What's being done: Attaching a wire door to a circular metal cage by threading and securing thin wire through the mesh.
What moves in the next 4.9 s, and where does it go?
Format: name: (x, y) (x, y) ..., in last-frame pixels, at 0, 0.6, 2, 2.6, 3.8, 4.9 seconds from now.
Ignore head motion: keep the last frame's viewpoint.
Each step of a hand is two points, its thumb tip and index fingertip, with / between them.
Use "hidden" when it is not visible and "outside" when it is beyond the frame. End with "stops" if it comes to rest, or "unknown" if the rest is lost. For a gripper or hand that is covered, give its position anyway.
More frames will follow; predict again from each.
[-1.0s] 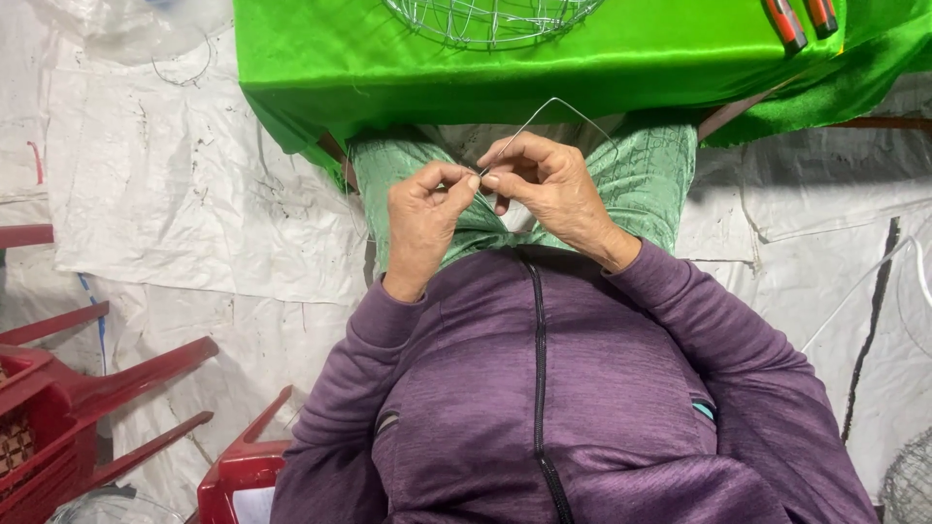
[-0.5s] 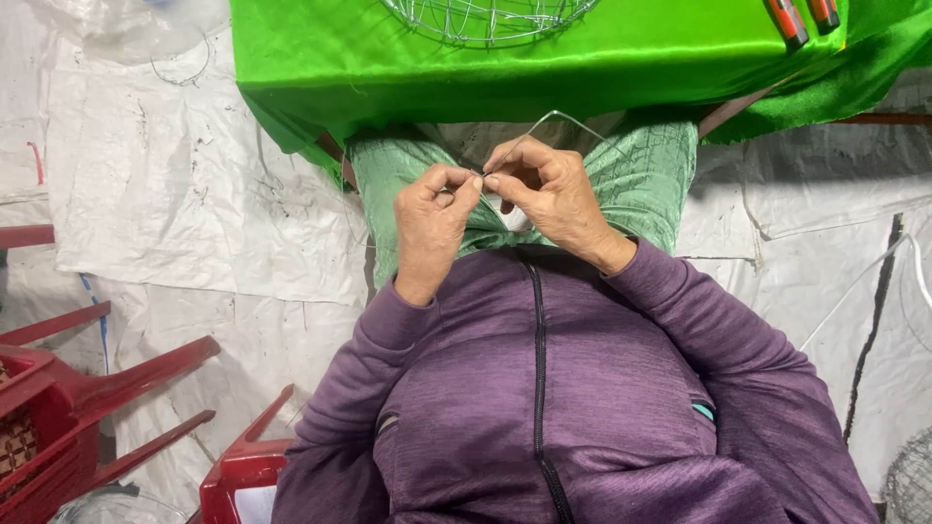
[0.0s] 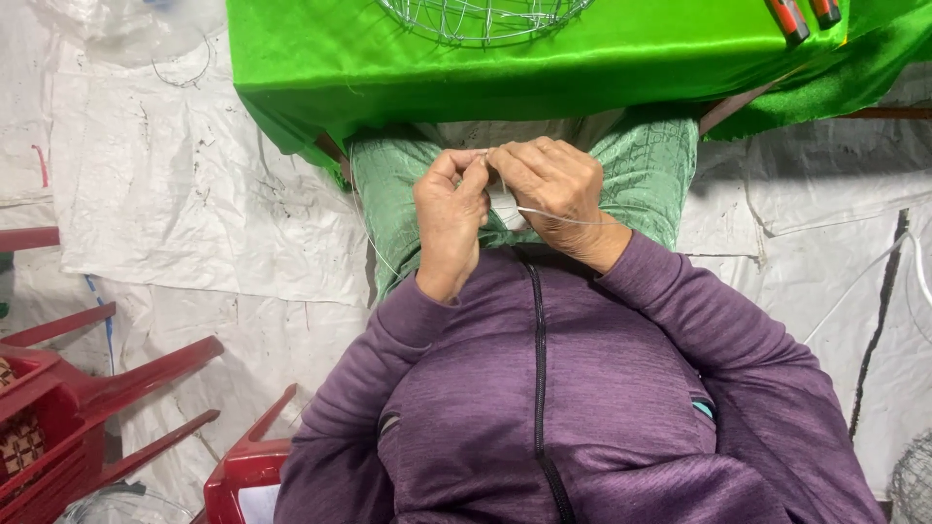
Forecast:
thin bent metal wire: (501, 182) (496, 168) (520, 200) (528, 207) (513, 157) (496, 155)
red-handled pliers: (804, 15) (804, 15) (804, 15) (804, 15) hidden (571, 155)
left hand: (483, 160)/(491, 158) (519, 179)/(492, 141) (515, 225)/(487, 154) (520, 218)/(520, 205) (484, 177)/(489, 150) (478, 164)/(477, 145)
right hand: (495, 157)/(490, 154) (503, 153)/(488, 139) (518, 207)/(516, 185) (523, 211)/(526, 199) outside (555, 211)/(537, 201)

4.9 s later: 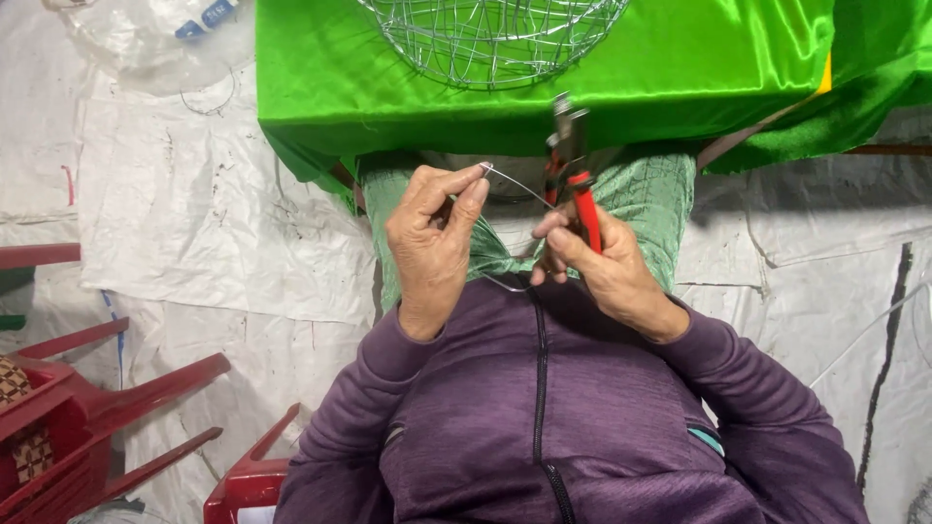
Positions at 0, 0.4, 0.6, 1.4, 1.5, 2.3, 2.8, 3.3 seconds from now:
thin bent metal wire: (502, 175) (510, 186) (506, 190) (521, 239) (522, 241) (521, 259) (522, 262) (538, 252)
red-handled pliers: (572, 178) (589, 165) (625, 152) (576, 243) (577, 246) (580, 252) (582, 257) (602, 243)
left hand: (486, 182)/(486, 165) (499, 195)/(501, 180) (489, 194)/(490, 179) (507, 222)/(511, 215) (509, 226)/(512, 220) (508, 253)/(505, 250) (506, 257)/(504, 259) (515, 247)/(521, 242)
right hand: (557, 228)/(540, 219) (566, 217)/(554, 198) (598, 205)/(590, 167) (600, 285)/(577, 268) (595, 288)/(583, 275) (614, 293)/(593, 264) (616, 289)/(604, 262) (628, 269)/(622, 261)

